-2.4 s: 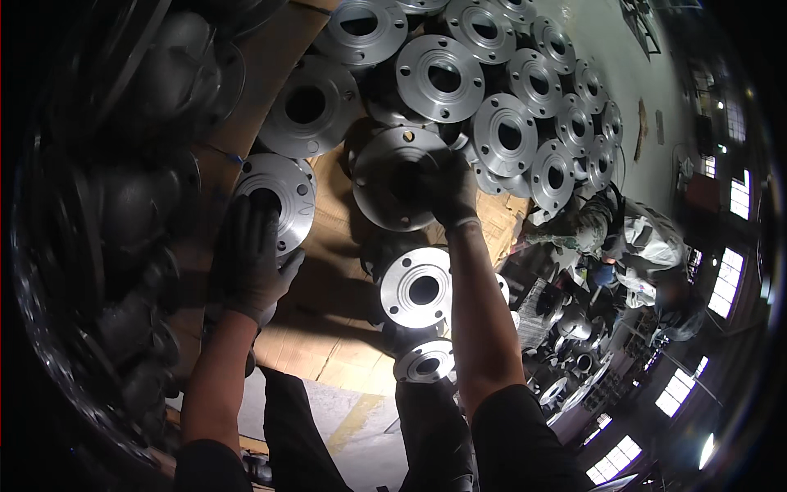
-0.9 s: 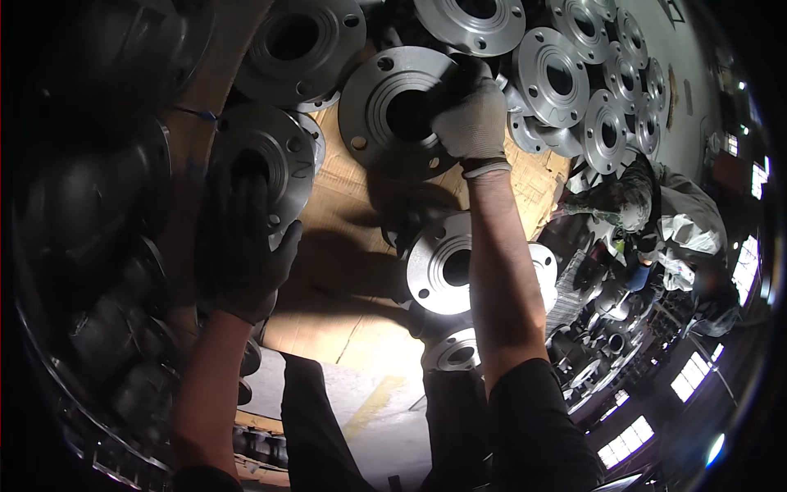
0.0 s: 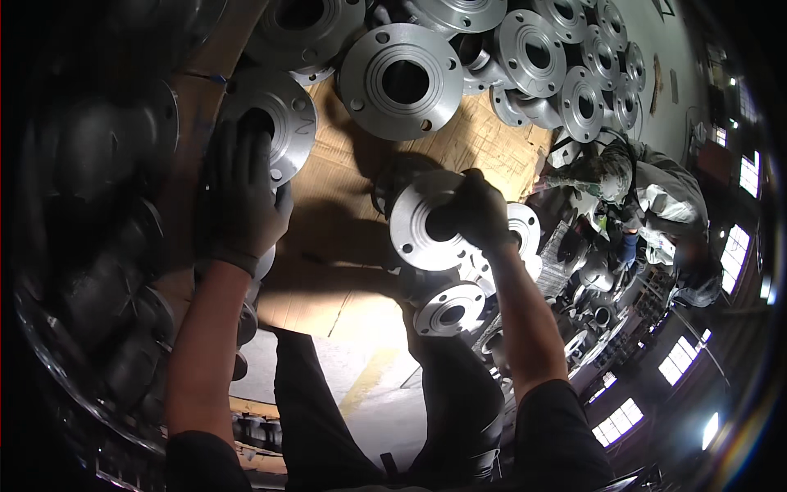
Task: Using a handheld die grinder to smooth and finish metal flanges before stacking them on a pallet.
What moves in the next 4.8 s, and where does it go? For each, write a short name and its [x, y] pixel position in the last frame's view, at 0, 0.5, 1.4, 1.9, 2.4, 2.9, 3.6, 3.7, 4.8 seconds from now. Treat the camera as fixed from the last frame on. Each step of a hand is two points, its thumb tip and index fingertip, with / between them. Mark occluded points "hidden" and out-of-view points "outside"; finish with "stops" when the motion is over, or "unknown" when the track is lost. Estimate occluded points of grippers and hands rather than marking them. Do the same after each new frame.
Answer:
gray flanged metal valve body: [402, 81] [402, 81] [402, 81] [402, 81] [402, 76] [399, 65] [387, 98] [391, 89] [422, 71]
gray flanged metal valve body: [437, 221] [386, 210] [366, 183] [353, 180] [360, 176] [349, 188] [323, 227] [324, 231] [356, 170]
left hand: [281, 181]/[264, 133] [274, 189]/[259, 131] [264, 182]/[257, 130] [267, 182]/[256, 125] [380, 231]/[387, 185] [354, 232]/[367, 189] [334, 267]/[339, 243] [333, 268]/[339, 251] [366, 215]/[379, 174]
right hand: [439, 208]/[461, 182] [398, 192]/[423, 180] [376, 163]/[408, 149] [363, 156]/[396, 150] [395, 86]/[442, 69] [415, 61]/[425, 46] [401, 106]/[412, 113] [410, 106]/[417, 108] [438, 67]/[440, 72]

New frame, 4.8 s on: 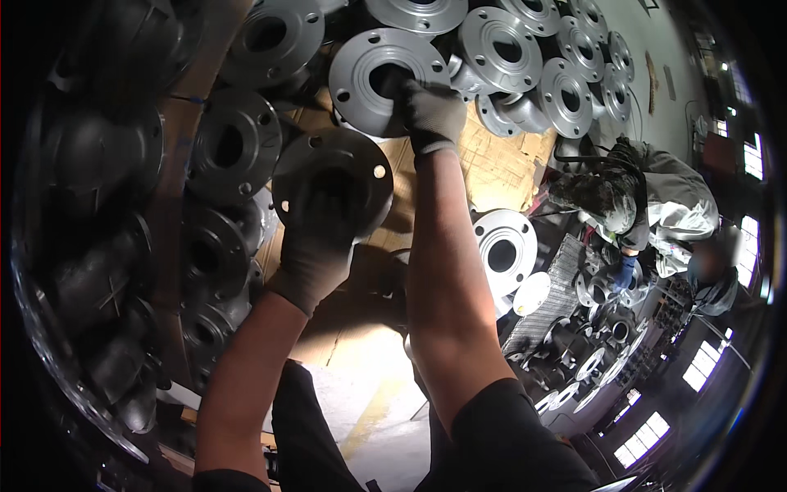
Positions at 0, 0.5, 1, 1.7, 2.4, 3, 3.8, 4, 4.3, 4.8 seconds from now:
gray flanged metal valve body: [389, 81] [386, 84] [363, 78] stops
gray flanged metal valve body: [430, 332] [430, 332] [430, 332] [430, 332] [393, 365] [289, 310] [297, 292] stops
gray flanged metal valve body: [500, 255] [500, 255] [500, 255] [495, 250] [498, 253] [498, 253] [498, 253] [497, 243] [482, 257] [369, 374]
left hand: [346, 233]/[354, 189] [332, 99]/[328, 64] [327, 85]/[315, 75] [434, 254]/[412, 222] [364, 330]/[366, 321] [297, 320]/[298, 301] [280, 320]/[285, 322] [339, 352]/[339, 349] [411, 325]/[402, 315] [361, 401]/[358, 382]
right hand: [407, 77]/[412, 83] [382, 84]/[396, 107] [387, 66]/[404, 84] [511, 244]/[528, 233] [401, 340]/[422, 329] [321, 279]/[339, 274] [410, 279]/[445, 248] [517, 225]/[561, 215] [493, 245]/[501, 233] [381, 368]/[402, 352]

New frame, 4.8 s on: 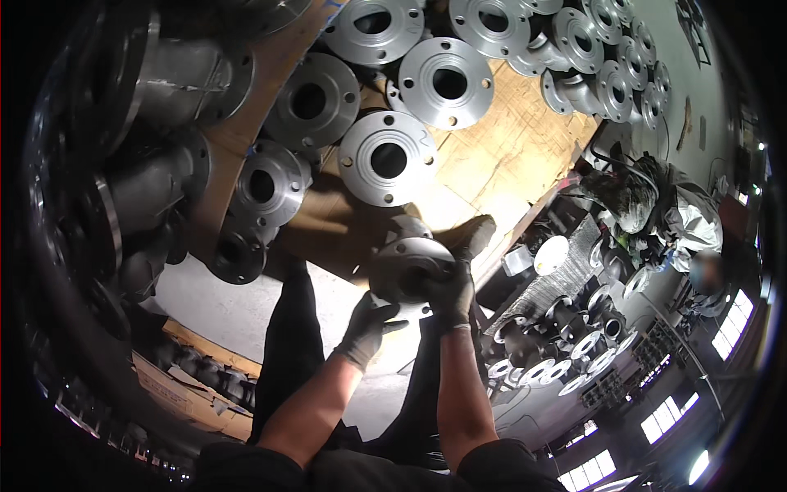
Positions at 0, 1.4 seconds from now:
gray flanged metal valve body: [412, 276] [343, 227]
left hand: [398, 302]/[394, 287] [240, 345]/[233, 323]
right hand: [422, 275]/[443, 264] [469, 383]/[487, 378]

